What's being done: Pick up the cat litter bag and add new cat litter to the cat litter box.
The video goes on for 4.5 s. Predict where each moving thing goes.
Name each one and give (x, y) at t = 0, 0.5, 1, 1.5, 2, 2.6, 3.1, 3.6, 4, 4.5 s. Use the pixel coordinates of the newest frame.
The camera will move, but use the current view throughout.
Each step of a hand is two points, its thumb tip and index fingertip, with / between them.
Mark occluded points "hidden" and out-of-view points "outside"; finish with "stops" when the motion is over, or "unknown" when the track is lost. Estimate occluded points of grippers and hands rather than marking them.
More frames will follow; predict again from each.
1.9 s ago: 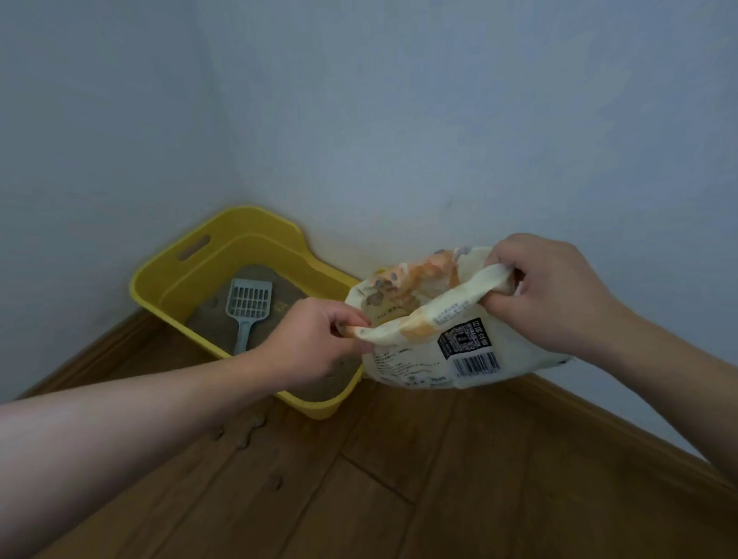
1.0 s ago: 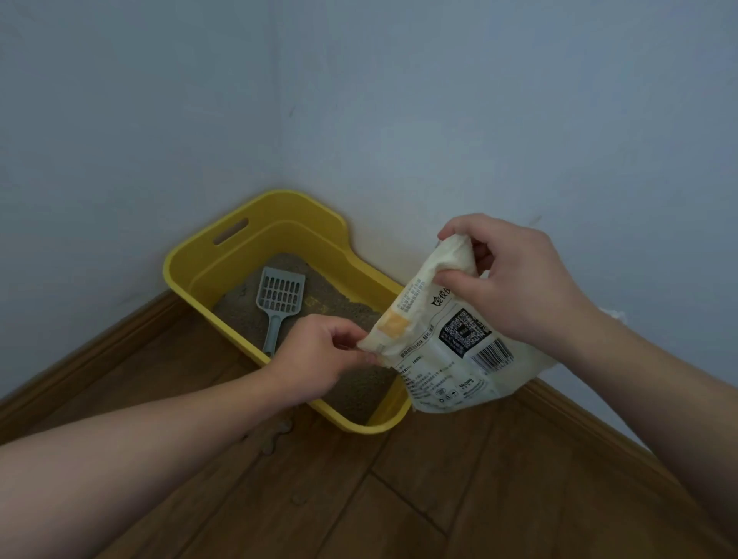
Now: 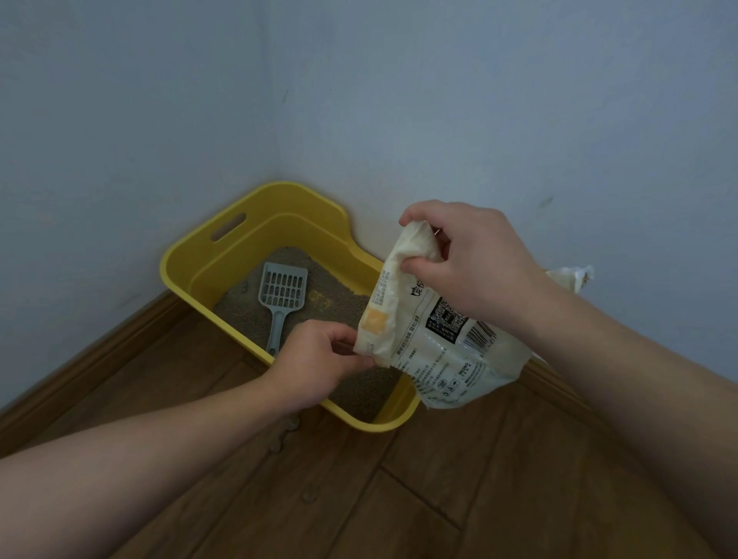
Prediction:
cream cat litter bag: (441, 328) (455, 337) (490, 345) (527, 366) (569, 397) (573, 422) (546, 420) (539, 430) (534, 434) (539, 439)
left hand: (373, 362)/(376, 346) (382, 361)/(382, 349) (406, 364)/(405, 353) (435, 370)/(439, 362) (491, 383)/(497, 381) (515, 398)/(528, 400) (491, 408)/(502, 410) (480, 438)/(496, 437) (488, 449)/(504, 435) (489, 454)/(503, 433)
right hand: (403, 258)/(397, 220) (432, 265)/(432, 225) (510, 289)/(521, 256) (581, 329)/(610, 305) (645, 396)/(685, 381) (644, 433)/(695, 437) (604, 438)/(638, 442) (584, 474)/(592, 435) (590, 493)/(581, 435) (596, 501)/(585, 441)

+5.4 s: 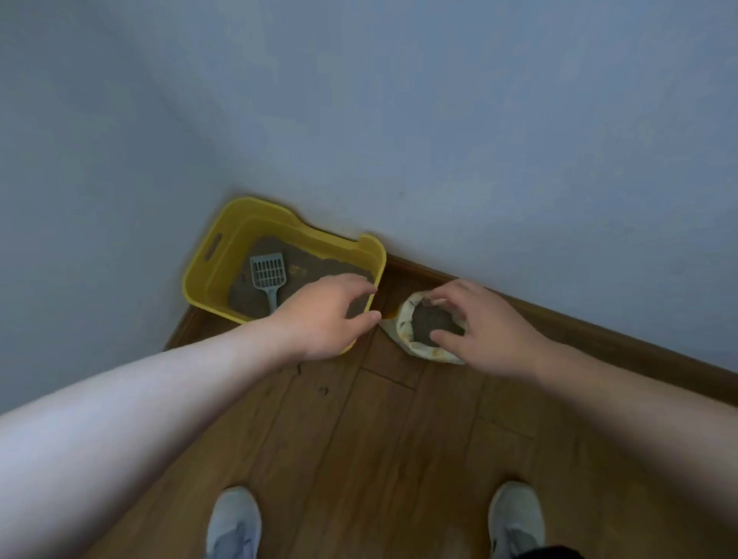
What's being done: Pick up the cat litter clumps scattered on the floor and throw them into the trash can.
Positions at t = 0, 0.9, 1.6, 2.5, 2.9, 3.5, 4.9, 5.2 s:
gray litter clump: (276, 368) (276, 368) (276, 368) (278, 366) (265, 355) (250, 360) (296, 355) (294, 359)
gray litter clump: (323, 391) (323, 391) (323, 391) (322, 390) (314, 381) (304, 372) (322, 370) (319, 370)
gray litter clump: (297, 370) (297, 370) (297, 370) (297, 370) (297, 370) (296, 370) (315, 366) (312, 367)
left hand: (380, 309)/(376, 279) (225, 340)/(241, 309) (224, 391)/(240, 366) (280, 375)/(290, 359) (271, 363)/(269, 358) (255, 367)/(251, 362) (301, 363)/(305, 355) (299, 367)/(302, 359)
right hand: (427, 331)/(426, 291) (282, 369)/(313, 337) (252, 408)/(281, 377) (308, 396)/(320, 380) (301, 385)/(309, 374) (289, 374)/(296, 365) (308, 370)/(314, 361) (305, 372)/(310, 363)

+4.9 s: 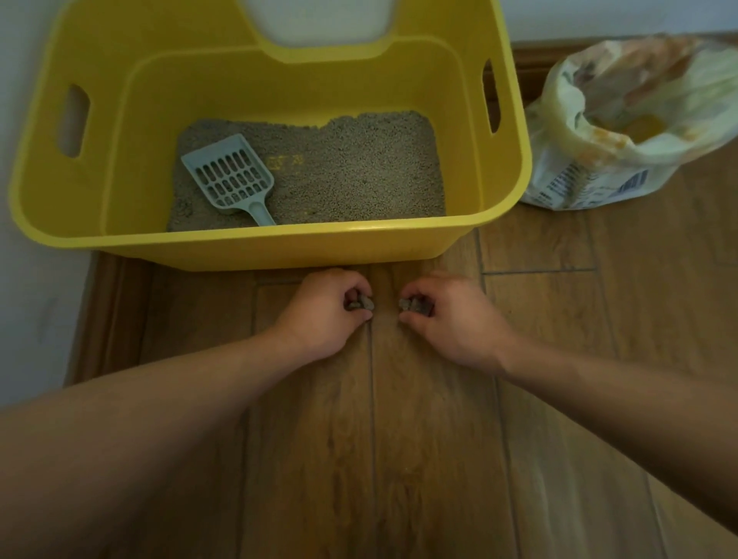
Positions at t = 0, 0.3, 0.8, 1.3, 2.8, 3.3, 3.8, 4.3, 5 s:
gray litter clump: (353, 305) (356, 309) (360, 334) hidden hidden hidden hidden hidden hidden
gray litter clump: (420, 305) (417, 308) (436, 330) hidden hidden hidden hidden hidden hidden
gray litter clump: (367, 302) (373, 307) (382, 328) hidden hidden hidden hidden hidden hidden
gray litter clump: (405, 304) (401, 307) (417, 326) hidden hidden hidden hidden hidden hidden
left hand: (374, 311)/(374, 294) (378, 315)/(378, 299) (387, 342)/(384, 323) unknown
right hand: (400, 314)/(399, 295) (397, 319)/(395, 300) (412, 339)/(411, 312) unknown

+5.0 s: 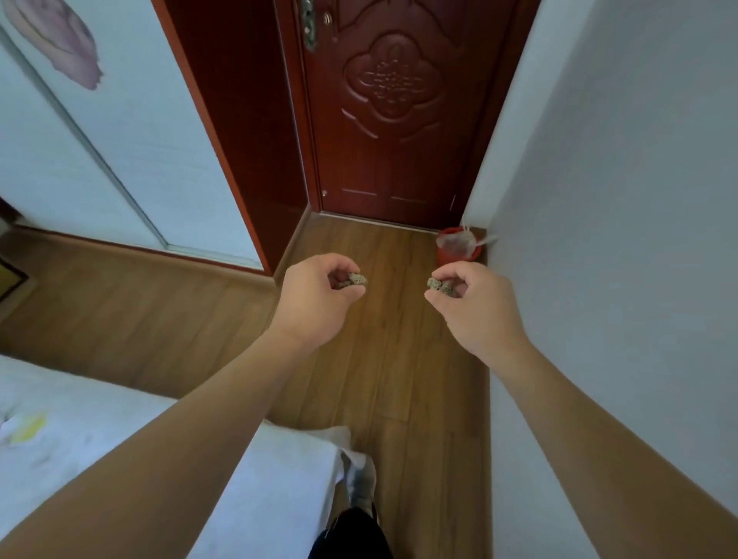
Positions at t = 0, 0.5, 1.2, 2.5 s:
gray litter clump: (344, 284) (402, 150) (466, 102) (460, 216)
gray litter clump: (446, 287) (468, 161) (511, 114) (477, 224)
gray litter clump: (357, 279) (412, 148) (473, 102) (464, 217)
gray litter clump: (434, 282) (460, 158) (506, 112) (474, 222)
left hand: (362, 284)/(362, 271) (413, 153)/(415, 144) (472, 107)/(475, 100) (464, 219)/(466, 217)
right hand: (427, 287)/(429, 273) (455, 159)/(458, 152) (502, 116)/(504, 111) (474, 221)/(474, 222)

